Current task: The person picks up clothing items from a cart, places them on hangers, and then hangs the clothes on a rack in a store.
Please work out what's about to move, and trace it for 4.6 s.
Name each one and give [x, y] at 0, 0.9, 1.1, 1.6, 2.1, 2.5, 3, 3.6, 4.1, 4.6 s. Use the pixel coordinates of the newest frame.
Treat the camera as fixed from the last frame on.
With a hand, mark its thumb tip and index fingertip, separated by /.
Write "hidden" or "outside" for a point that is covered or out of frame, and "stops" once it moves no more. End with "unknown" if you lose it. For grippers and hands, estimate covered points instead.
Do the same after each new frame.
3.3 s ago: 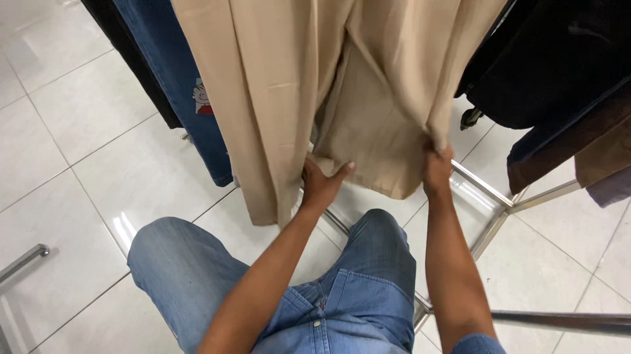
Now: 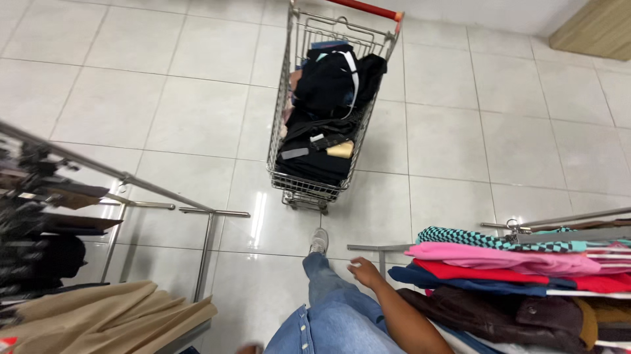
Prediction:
black pants with white belt: [325, 84] [325, 84] [325, 84] [326, 88] [327, 104] [323, 120] [317, 127] [322, 184] [326, 257] [232, 284]
right hand: [347, 262]/[349, 259] [350, 176]/[359, 161] [352, 182]/[362, 168] [336, 133]/[347, 120] [343, 89]/[328, 99] [331, 109]/[338, 111] [314, 137]/[323, 123] [332, 196]/[340, 162] [327, 219]/[317, 208] [260, 344]/[266, 341]

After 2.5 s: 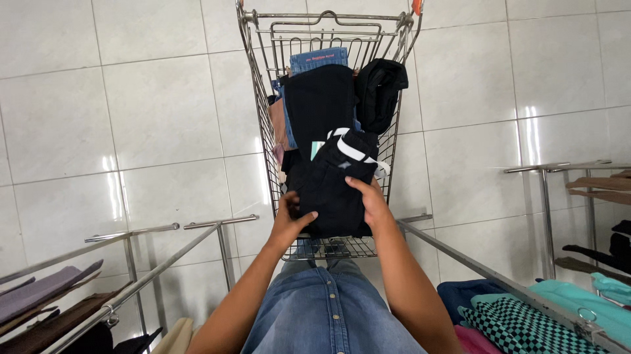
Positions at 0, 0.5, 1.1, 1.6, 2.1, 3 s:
black pants with white belt: [330, 172] [328, 204] [354, 306] outside outside outside
left hand: [317, 211]/[297, 193] [330, 256]/[312, 203] outside/[336, 336] outside outside outside
right hand: [343, 179]/[350, 169] [333, 254]/[340, 223] outside/[378, 306] outside outside outside

